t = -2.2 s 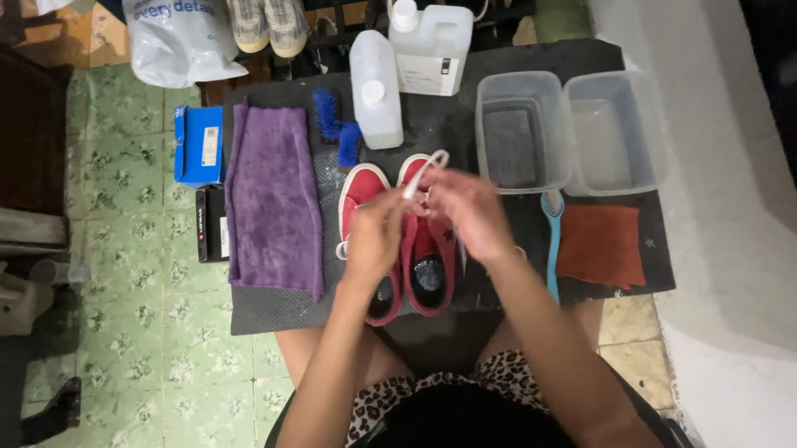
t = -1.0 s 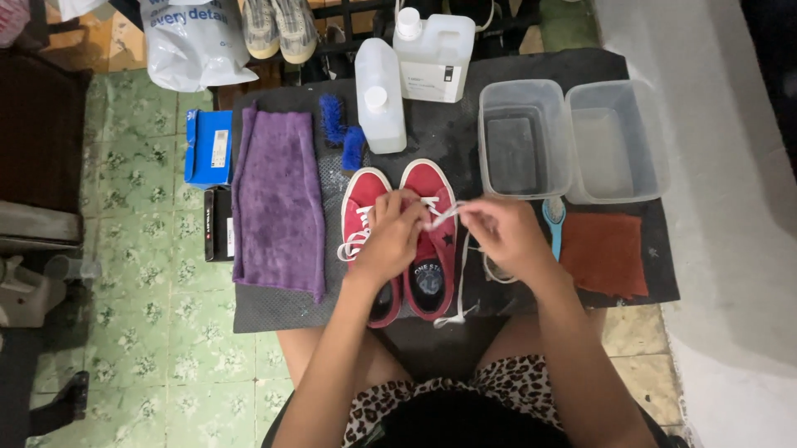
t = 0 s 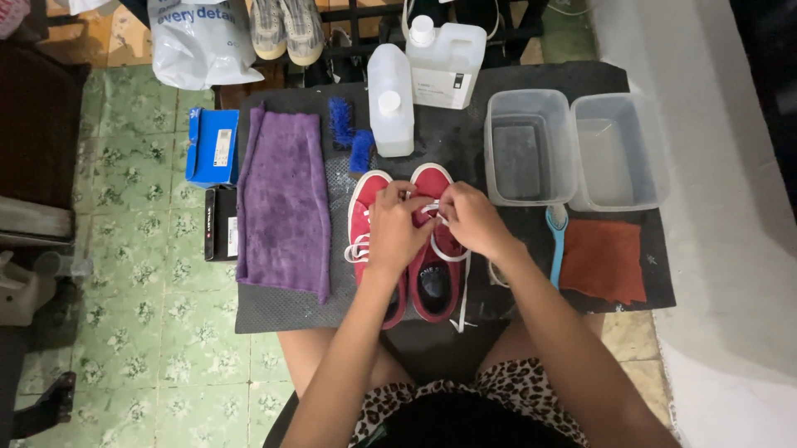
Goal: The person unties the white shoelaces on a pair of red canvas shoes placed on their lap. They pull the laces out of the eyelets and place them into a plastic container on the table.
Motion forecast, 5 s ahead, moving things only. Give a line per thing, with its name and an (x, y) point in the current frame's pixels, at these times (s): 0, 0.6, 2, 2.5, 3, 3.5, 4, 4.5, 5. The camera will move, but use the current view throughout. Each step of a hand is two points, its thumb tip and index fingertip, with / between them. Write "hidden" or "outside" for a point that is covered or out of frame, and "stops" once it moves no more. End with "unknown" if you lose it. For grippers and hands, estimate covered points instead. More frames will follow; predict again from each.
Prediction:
white shoelace: (438, 221) (441, 222) (445, 216) (446, 218) (441, 216) (451, 223) (449, 215) (449, 212) (455, 206)
left hand: (435, 224)/(432, 204) (442, 223)/(435, 203) (439, 220)/(434, 212) (442, 225)/(442, 212) (440, 225)/(426, 226) (453, 223)/(451, 213) (448, 226)/(437, 215) (451, 222)/(440, 204) (463, 199)/(466, 195)
right hand: (445, 208)/(442, 206) (441, 209)/(436, 196) (448, 200)/(447, 197) (449, 208)/(448, 200) (446, 206)/(446, 203) (472, 200)/(466, 194) (445, 188)/(447, 185) (454, 221)/(455, 197) (446, 208)/(447, 200)

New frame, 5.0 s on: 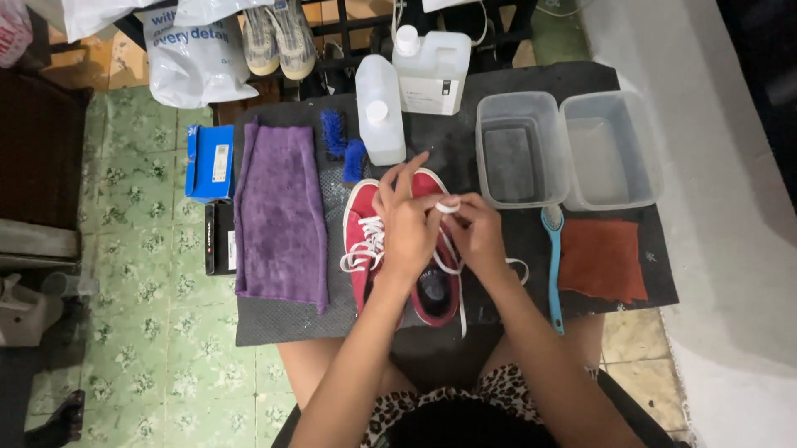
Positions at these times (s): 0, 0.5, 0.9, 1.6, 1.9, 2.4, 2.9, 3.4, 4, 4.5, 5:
white shoelace: (447, 212) (443, 191) (453, 188) (466, 224) (461, 246) (490, 252) (425, 209) (419, 215) (424, 209) (420, 191) (425, 207)
left hand: (454, 205)/(456, 200) (450, 224)/(448, 208) (447, 192)/(436, 198) (418, 224)/(415, 216) (415, 214)/(405, 211) (424, 199)/(429, 191) (417, 207)/(415, 208) (419, 223)/(406, 211) (413, 209)/(411, 198) (425, 221)/(421, 210) (413, 209)/(429, 200)
right hand: (439, 214)/(439, 206) (457, 159)/(456, 161) (460, 196)/(458, 180) (539, 211)/(525, 219) (483, 268)/(466, 255) (418, 218)/(419, 212) (430, 187)/(430, 192) (434, 197)/(426, 190) (434, 204)/(425, 201) (421, 184)/(414, 181) (418, 208)/(416, 211)

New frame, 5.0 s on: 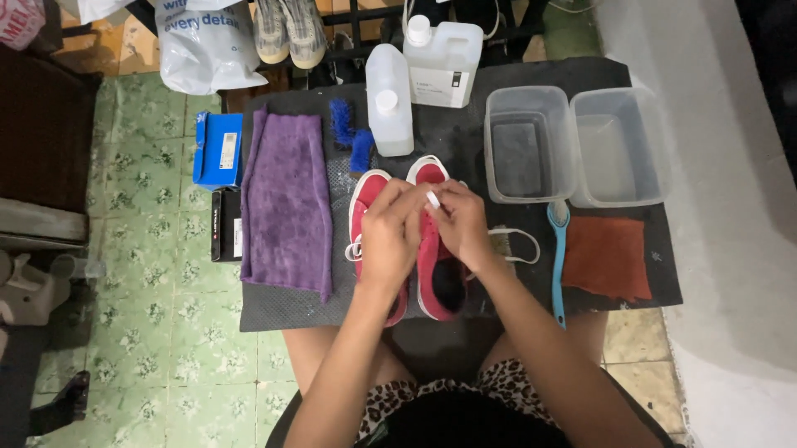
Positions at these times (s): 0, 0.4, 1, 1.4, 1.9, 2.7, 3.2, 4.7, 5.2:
red canvas shoe: (361, 230) (361, 230) (361, 230) (371, 247) (343, 258) (358, 249) stops
white shoelace: (432, 198) (432, 191) (449, 180) (453, 203) (448, 204) (441, 198) (459, 228) hidden hidden
left hand: (420, 199)/(436, 191) (432, 225)/(421, 199) (386, 252)/(374, 212) (363, 274)/(357, 242) (337, 283)/(332, 258) (417, 215)/(423, 184) (488, 311)/(488, 303) (432, 217)/(434, 188) (438, 214)/(435, 186)
right hand: (425, 199)/(422, 202) (427, 197)/(426, 202) (465, 185)/(463, 184) (449, 232)/(445, 234) (442, 236)/(441, 231) (460, 199)/(458, 192) (442, 203)/(439, 192) unknown

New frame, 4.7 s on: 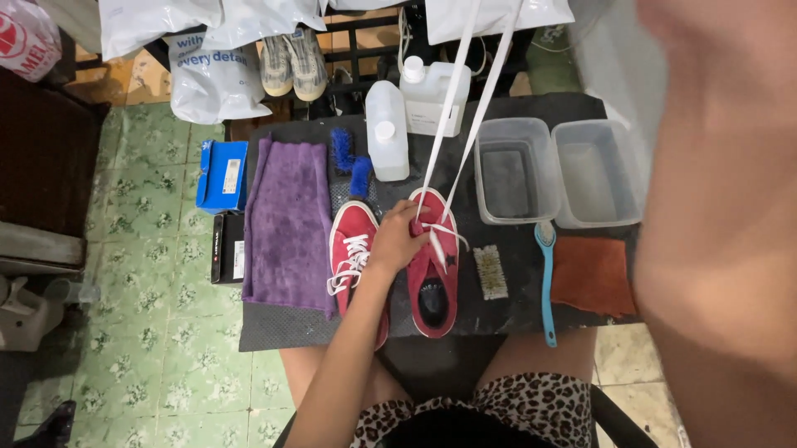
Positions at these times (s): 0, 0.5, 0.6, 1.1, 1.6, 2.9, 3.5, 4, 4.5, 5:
white shoelace: hidden hidden hidden (392, 158) (500, 112) (587, 174) (583, 186) (578, 192) (588, 196) (588, 196)
white shoelace: (351, 263) (351, 263) (351, 263) (351, 263) (351, 263) (351, 263) (351, 263) (351, 263) (351, 263) (367, 270)
left hand: (428, 238)/(430, 212) (433, 236)/(430, 210) (433, 237)/(430, 210) (307, 225)/(287, 185) (442, 166)/(461, 183) (463, 265)/(464, 215) (419, 297)/(416, 249) (429, 297)/(427, 253) (387, 278)/(389, 246) (366, 301)/(352, 281)

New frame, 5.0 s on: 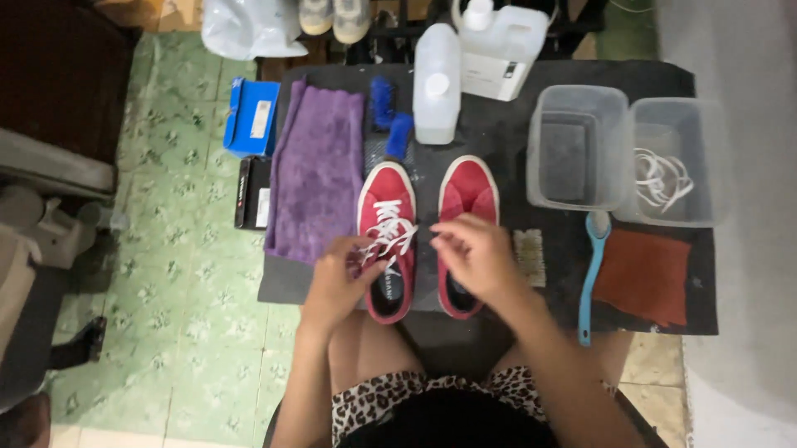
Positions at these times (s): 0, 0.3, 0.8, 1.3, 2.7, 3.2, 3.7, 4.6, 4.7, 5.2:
red canvas shoe: (387, 241) (385, 241) (397, 243) (397, 243) (397, 243) (397, 243) (397, 243) (406, 240) stops
white shoelace: (390, 231) (395, 228) (403, 228) (403, 234) (407, 235) (406, 238) (402, 232) (413, 232) (410, 231) (412, 240)
left hand: (387, 265)/(373, 242) (378, 266)/(375, 243) (381, 265)/(381, 246) (384, 271)/(380, 257) (388, 257)/(383, 267) (376, 255)/(381, 254) (352, 221)/(348, 219) (407, 273)/(402, 232) (407, 269)/(403, 242) (424, 276)/(417, 272)
right hand: (435, 245)/(433, 230) (407, 261)/(417, 223) (426, 280)/(444, 237) (479, 247)/(484, 238) (429, 288)/(427, 287) (429, 252)/(432, 247) (462, 225)/(459, 222) (502, 204)/(497, 202) (497, 241)/(491, 242) (437, 240)/(438, 245)

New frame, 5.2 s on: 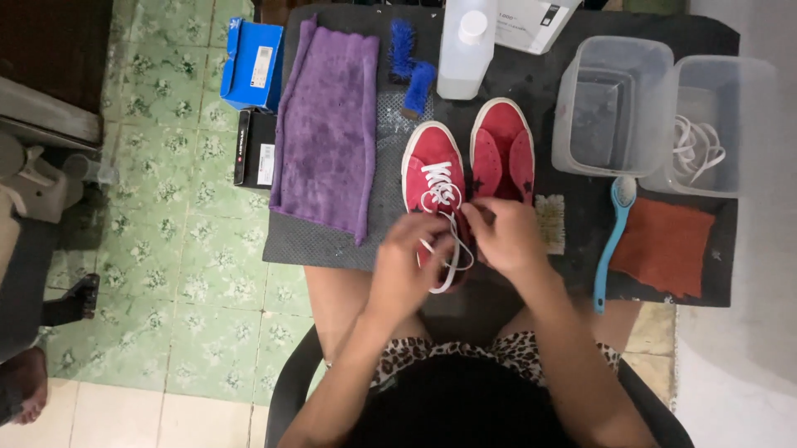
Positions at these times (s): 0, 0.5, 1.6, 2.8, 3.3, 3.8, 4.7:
left hand: (454, 242)/(448, 237) (420, 194)/(424, 192) (378, 172)/(373, 168) (421, 342)/(441, 312) (439, 209)/(436, 204) (443, 235)/(431, 208) (433, 216)/(423, 201)
right hand: (467, 207)/(466, 212) (480, 188)/(475, 188) (551, 171)/(574, 182) (458, 342)/(453, 320) (447, 205)/(447, 201) (449, 205)/(451, 201) (456, 202)/(456, 190)

